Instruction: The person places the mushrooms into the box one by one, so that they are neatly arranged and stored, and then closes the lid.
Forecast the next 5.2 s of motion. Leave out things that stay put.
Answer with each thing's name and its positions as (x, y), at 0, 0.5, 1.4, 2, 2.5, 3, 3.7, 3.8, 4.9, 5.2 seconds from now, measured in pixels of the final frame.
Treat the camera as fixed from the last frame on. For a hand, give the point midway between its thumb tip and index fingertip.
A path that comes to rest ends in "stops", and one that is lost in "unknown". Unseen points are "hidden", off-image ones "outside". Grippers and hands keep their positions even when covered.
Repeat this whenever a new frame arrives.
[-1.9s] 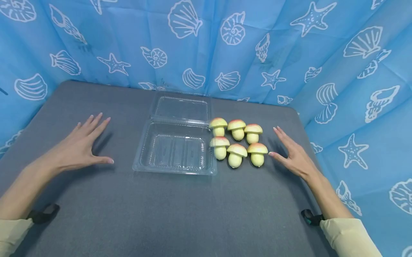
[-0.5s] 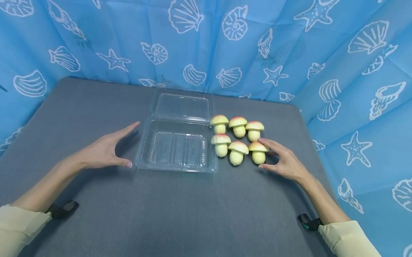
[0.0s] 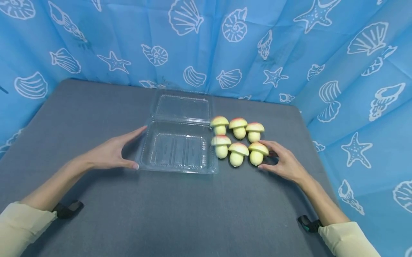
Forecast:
yellow toy mushroom with red-tipped cap: (257, 152) (257, 151) (260, 139) (249, 134) (237, 132) (216, 135) (200, 134) (198, 133) (176, 131) (171, 132)
right hand: (263, 154) (261, 153) (263, 140) (253, 134) (241, 132) (222, 134) (205, 134) (203, 133) (181, 130) (176, 132)

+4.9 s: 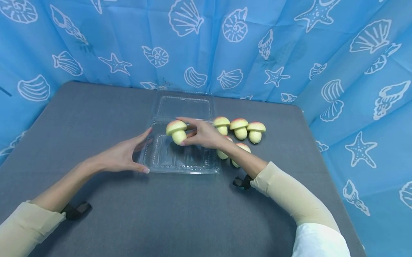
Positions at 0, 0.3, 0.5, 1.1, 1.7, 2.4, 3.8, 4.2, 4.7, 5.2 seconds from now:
yellow toy mushroom with red-tipped cap: (177, 131) (172, 133) (170, 135) (164, 137) stops
right hand: (182, 131) (177, 132) (175, 134) (170, 135) (176, 132) (194, 128) (235, 132) (244, 136) (250, 146) (246, 152)

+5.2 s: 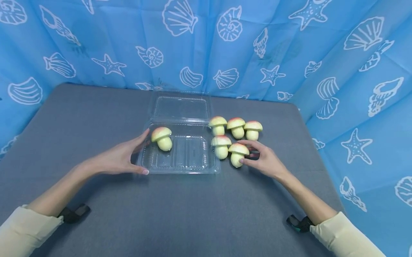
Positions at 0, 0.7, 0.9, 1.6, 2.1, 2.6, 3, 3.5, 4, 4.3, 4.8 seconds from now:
yellow toy mushroom with red-tipped cap: (238, 154) (239, 154) (239, 153) (237, 143) (229, 138) (219, 133) (209, 130) (198, 131) (187, 134) (183, 135) (182, 136)
right hand: (243, 151) (242, 153) (243, 153) (240, 142) (232, 137) (222, 132) (212, 130) (202, 131) (192, 133) (187, 135) (184, 135)

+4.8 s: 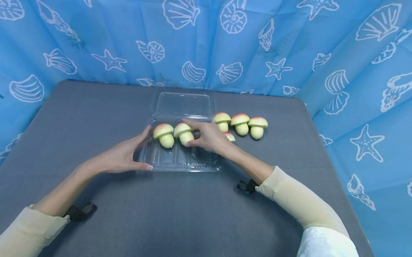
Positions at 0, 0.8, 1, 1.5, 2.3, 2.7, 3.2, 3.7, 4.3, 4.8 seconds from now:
right hand: (187, 133) (190, 131) (194, 129) (206, 126) (232, 128) (238, 135) (234, 140) (232, 142) (234, 142) (237, 135)

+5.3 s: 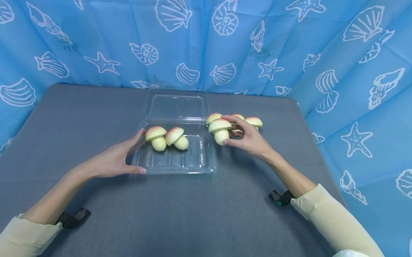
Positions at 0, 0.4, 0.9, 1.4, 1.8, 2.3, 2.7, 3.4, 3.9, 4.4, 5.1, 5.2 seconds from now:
yellow toy mushroom with red-tipped cap: (220, 131) (212, 130) (204, 130) (199, 133) (197, 136) (197, 137) stops
right hand: (226, 130) (218, 128) (210, 129) (204, 132) (201, 136) (200, 137) (201, 136) (212, 129) (226, 124) (237, 122) (252, 120) (254, 119)

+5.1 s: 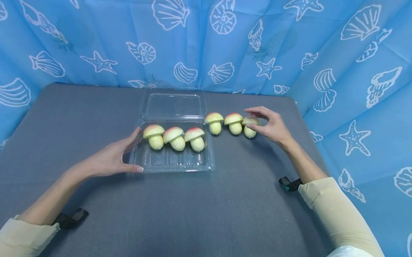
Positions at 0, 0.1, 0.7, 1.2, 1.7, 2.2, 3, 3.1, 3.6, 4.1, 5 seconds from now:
yellow toy mushroom with red-tipped cap: (250, 126) (250, 126) (250, 126) (250, 124) (252, 123) (253, 120) (247, 116) (245, 116) (234, 115) (221, 118) (198, 132)
right hand: (251, 119) (252, 118) (257, 121) (254, 123) (256, 122) (258, 119) (251, 114) (248, 114) (238, 113) (225, 117) (203, 131)

